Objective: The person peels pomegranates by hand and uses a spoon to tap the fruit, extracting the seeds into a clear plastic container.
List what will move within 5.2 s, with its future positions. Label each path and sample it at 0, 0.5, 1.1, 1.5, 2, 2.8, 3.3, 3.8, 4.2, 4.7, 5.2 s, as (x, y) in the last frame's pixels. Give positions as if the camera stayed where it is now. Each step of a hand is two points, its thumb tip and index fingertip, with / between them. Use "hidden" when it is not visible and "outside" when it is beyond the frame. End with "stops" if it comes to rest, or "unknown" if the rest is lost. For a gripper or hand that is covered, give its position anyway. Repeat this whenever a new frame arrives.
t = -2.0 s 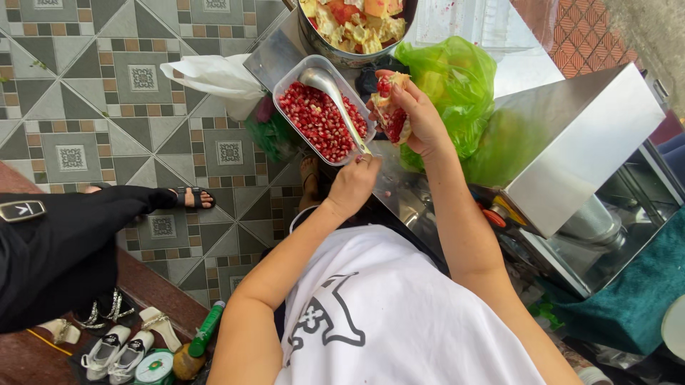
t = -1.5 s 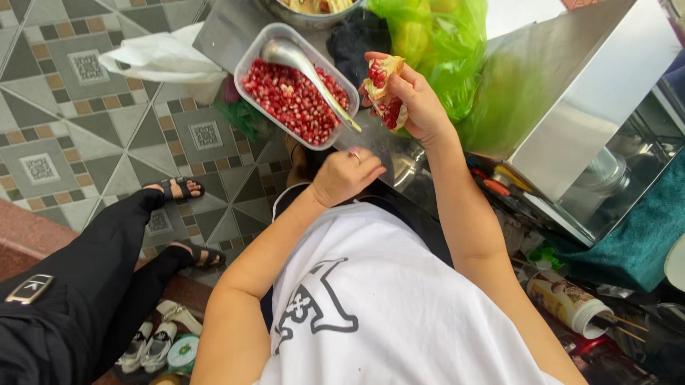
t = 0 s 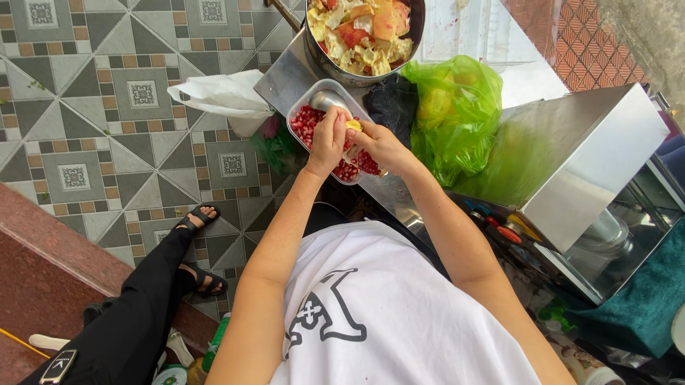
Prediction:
pomegranate piece: (355, 134) (350, 125) (344, 113) (348, 106) (357, 112) (361, 120) (365, 118) (358, 107) (417, 89) (420, 80) (430, 72)
left hand: (342, 114)/(346, 116) (336, 113)/(342, 112) (329, 104)/(341, 107) (345, 110)/(337, 94) (350, 108)/(342, 101) (347, 110)/(344, 106) (357, 118)/(346, 107) (350, 120)/(342, 112) (413, 97)/(400, 84) (409, 76)/(404, 73) (418, 73)/(415, 62)
right hand: (350, 130)/(344, 125) (345, 125)/(348, 129) (340, 116)/(348, 108) (350, 98)/(358, 103) (356, 91)/(350, 100) (360, 97)/(349, 105) (361, 95)/(362, 106) (360, 101)/(371, 101) (419, 69)/(420, 70) (422, 58)/(412, 60) (434, 51)/(423, 53)

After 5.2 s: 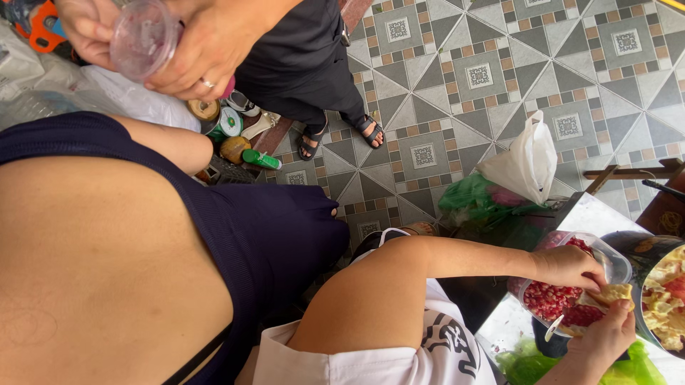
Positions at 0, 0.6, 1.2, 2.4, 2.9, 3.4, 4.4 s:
pomegranate piece: (599, 303) (539, 249) (571, 270) (538, 266) (533, 268) (540, 268) (539, 238)
left hand: (596, 292)/(604, 286) (540, 235)/(545, 230) (523, 241)/(532, 242) (543, 254)/(553, 258) (532, 262)/(551, 260) (552, 256)/(557, 260) (547, 239)/(543, 238)
right hand: (627, 304)/(614, 291) (553, 249)/(541, 246) (600, 262)/(583, 267) (577, 259)/(539, 249) (569, 252)/(537, 247) (560, 271)/(550, 266) (545, 245)/(546, 246)

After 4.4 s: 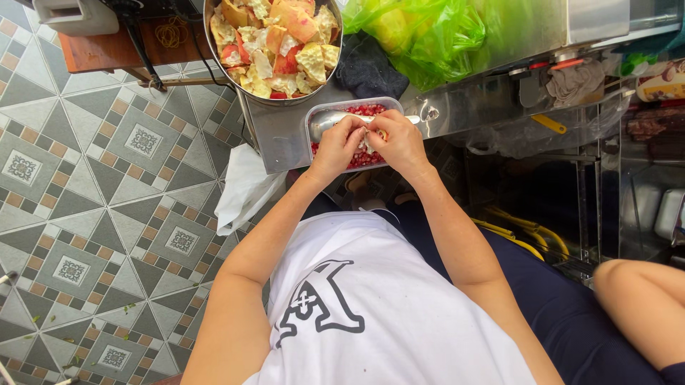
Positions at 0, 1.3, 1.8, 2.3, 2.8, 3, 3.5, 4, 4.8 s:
pomegranate piece: (367, 140) (378, 62) (424, 144) (385, 178) (404, 147) (403, 128) (399, 105) (391, 101) (408, 107)
metal spoon: (362, 121) (362, 121) (368, 119) (372, 120) (390, 86) (389, 79) (416, 84) stops
clear plastic container of pomegranate seeds: (355, 135) (355, 135) (347, 129) (340, 137) (357, 108) (359, 112) (391, 101) stops
left hand: (363, 130)/(363, 128) (350, 77)/(336, 44) (380, 124)/(381, 108) (369, 119)/(366, 106) (373, 82)/(372, 74) (368, 82)/(363, 72) (391, 106)/(393, 82) (396, 112)/(396, 98) (401, 108)/(403, 85)
right hand: (371, 133)/(371, 128) (413, 18)/(369, 23) (457, 123)/(429, 113) (412, 159)/(389, 153) (434, 131)/(415, 119) (437, 116)/(416, 101) (439, 94)/(410, 76) (414, 88)/(398, 79) (436, 90)/(415, 80)

